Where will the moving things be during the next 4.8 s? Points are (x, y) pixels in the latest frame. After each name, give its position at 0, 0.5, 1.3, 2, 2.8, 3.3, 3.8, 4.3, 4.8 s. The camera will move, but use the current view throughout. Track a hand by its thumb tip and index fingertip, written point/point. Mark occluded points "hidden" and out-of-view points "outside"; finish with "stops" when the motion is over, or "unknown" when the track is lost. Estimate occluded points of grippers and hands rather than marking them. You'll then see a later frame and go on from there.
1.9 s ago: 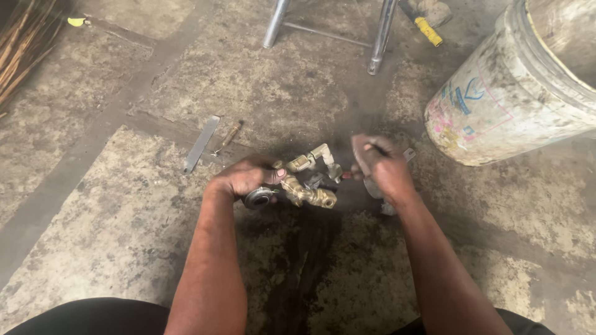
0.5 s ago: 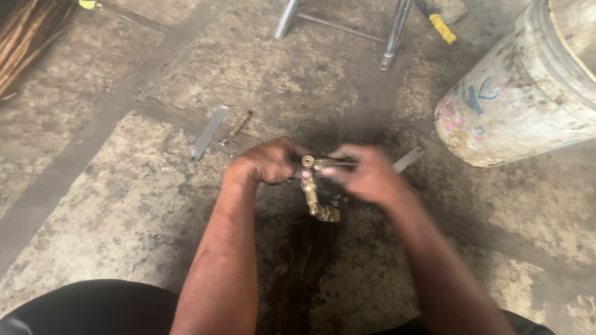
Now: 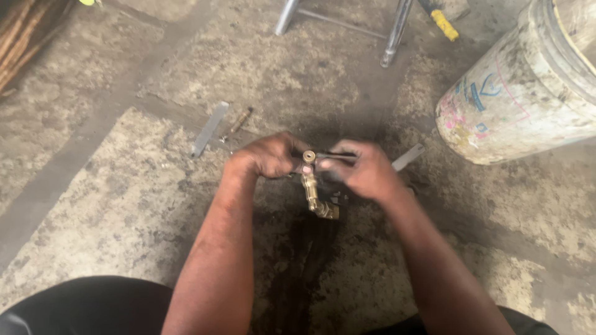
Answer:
brass valve assembly with pressure gauge: (316, 179) (318, 179) (301, 178) (297, 177) (294, 177) (291, 178) (296, 176) (297, 175) (308, 174)
folded reddish-brown sandpaper: (333, 156) (343, 143) (329, 166) (321, 160) (318, 164) (310, 173) (318, 165) hidden hidden
left hand: (312, 174)/(313, 166) (310, 187)/(297, 147) (280, 127)/(273, 120) (312, 138)/(303, 140) (305, 150)/(294, 153) (307, 137)/(298, 140) (305, 143)/(292, 145) (316, 137)/(292, 136) (299, 181)/(281, 155)
right hand: (324, 167)/(328, 164) (339, 139)/(338, 143) (327, 164)/(332, 171) (321, 158)/(321, 162) (318, 169)/(323, 162) (302, 189)/(311, 155) (324, 163)/(325, 156) (307, 188)/(317, 161) (328, 187)/(327, 160)

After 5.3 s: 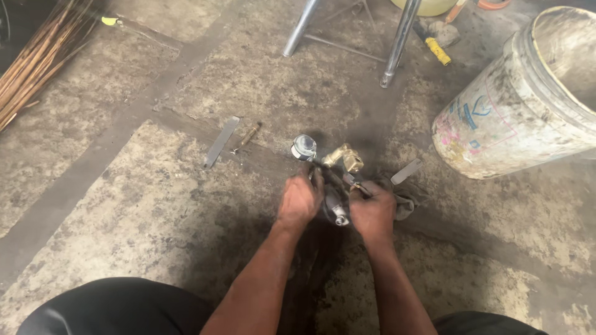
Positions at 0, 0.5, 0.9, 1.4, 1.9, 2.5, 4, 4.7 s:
brass valve assembly with pressure gauge: (330, 175) (330, 173) (335, 173) (337, 166) (352, 170) (360, 161) (315, 144) (368, 156)
left hand: (319, 174)/(312, 168) (318, 170)/(309, 166) (322, 168)/(312, 166) (319, 150)/(314, 157) (332, 146)/(335, 163) (342, 141)/(315, 144) (308, 136)/(305, 138) (357, 128)/(348, 102)
right hand: (356, 192)/(354, 183) (349, 188)/(338, 169) (335, 177)/(341, 165) (333, 171)/(337, 162) (341, 187)/(338, 175) (353, 158)/(350, 153) (335, 166)/(331, 145) (343, 167)/(340, 149)

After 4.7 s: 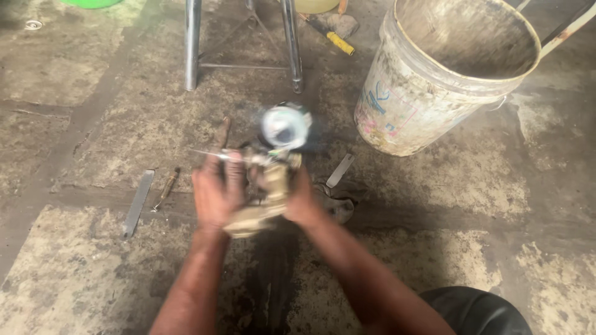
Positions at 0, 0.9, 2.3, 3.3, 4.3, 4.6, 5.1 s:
brass valve assembly with pressure gauge: (270, 175) (285, 175) (251, 152) (175, 175) (142, 182) (176, 170) (186, 163)
folded reddish-brown sandpaper: (224, 135) (241, 134) hidden (255, 155) (243, 171) (228, 183) (247, 178)
left hand: (238, 155)/(232, 126) (257, 157)/(248, 127) (168, 144)/(205, 149) (99, 169)/(135, 152) (45, 192)/(90, 164) (128, 183)/(150, 157) (182, 185)/(182, 157)
right hand: (250, 193)/(244, 174) (268, 182)/(260, 167) (256, 173)/(259, 159) (270, 160)/(268, 160) (259, 171)/(254, 161) (231, 192)/(223, 179) (250, 191)/(249, 175)

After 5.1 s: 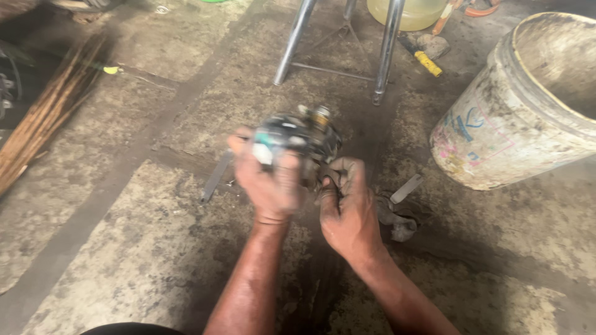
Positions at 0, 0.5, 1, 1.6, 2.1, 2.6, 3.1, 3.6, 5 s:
brass valve assembly with pressure gauge: (293, 147) (281, 147) (289, 147) (282, 156) (362, 177) (323, 191) (287, 177) (282, 181) (275, 176)
folded reddish-brown sandpaper: (328, 174) (321, 177) (322, 175) (389, 166) (381, 166) (374, 165) (346, 203) (302, 173) (292, 169)
left hand: (292, 163)/(285, 142) (243, 149)/(259, 126) (290, 152)/(283, 139) (230, 151)/(249, 135) (251, 164)/(298, 169) (335, 196)/(331, 174) (293, 174)/(286, 150) (290, 145)/(291, 151) (270, 141)/(274, 142)
right hand: (327, 187)/(330, 172) (331, 182)/(333, 169) (326, 183)/(329, 165) (393, 150)/(397, 138) (410, 147)/(416, 148) (377, 152)/(384, 154) (340, 206)/(343, 200) (303, 178)/(303, 165) (298, 176)/(291, 157)

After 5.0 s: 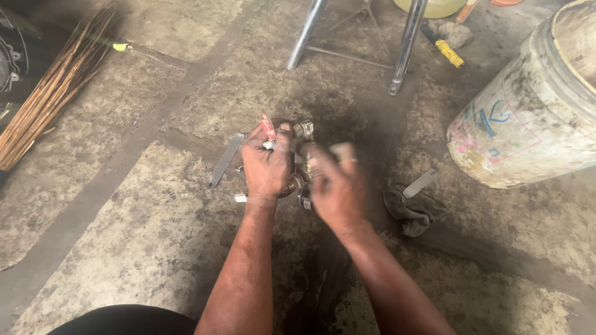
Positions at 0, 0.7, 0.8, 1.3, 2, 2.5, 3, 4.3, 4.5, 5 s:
brass valve assembly with pressure gauge: (289, 163) (302, 165) (301, 163) (305, 162) (301, 167) (299, 164) (302, 171) (301, 170) (300, 164) (301, 169)
folded reddish-brown sandpaper: (308, 156) (322, 171) (324, 173) (332, 155) (329, 146) (319, 177) (345, 217) hidden hidden hidden
small pale-handled cleaning brush: hidden hidden hidden hidden hidden hidden hidden (333, 156) (323, 172) (364, 144)
left hand: (286, 126)/(290, 128) (316, 131)/(319, 132) (313, 126)/(313, 128) (318, 128)/(319, 127) (308, 131)/(308, 131) (302, 125)/(301, 132) (290, 139)/(293, 141) (301, 131)/(301, 137) (296, 129)/(297, 135) (292, 132)/(293, 135)
right hand: (313, 164)/(307, 144) (323, 165)/(330, 167) (323, 170)/(326, 173) (329, 159)/(336, 171) (329, 153)/(330, 159) (317, 175)/(320, 176) (401, 175)/(416, 172) (321, 162)/(323, 151) (313, 176)/(314, 167) (345, 164)/(337, 158)

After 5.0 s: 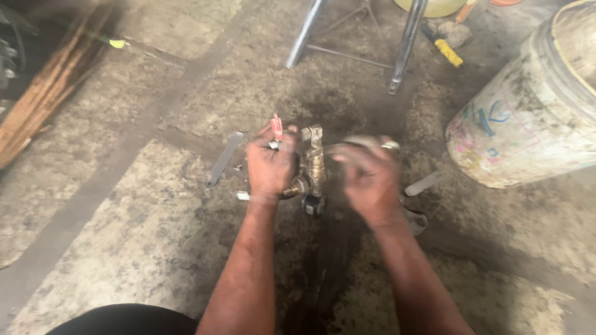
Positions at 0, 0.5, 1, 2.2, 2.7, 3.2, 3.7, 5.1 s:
small pale-handled cleaning brush: (365, 142) (362, 150) (351, 152) (362, 147) (342, 172) (343, 158) (349, 166) (373, 150)
left hand: (293, 130)/(293, 133) (302, 131)/(300, 131) (302, 129)/(303, 133) (281, 135)/(284, 142) (291, 139)/(289, 138) (272, 134)/(276, 141) (266, 139)/(270, 146) (310, 136)/(305, 145)
right hand: (346, 162)/(338, 156) (347, 160)/(334, 153) (345, 164)/(331, 150) (362, 167)/(353, 151) (335, 171)/(329, 164) (334, 177)/(322, 167) (334, 173)/(329, 160) (363, 166)/(349, 145)

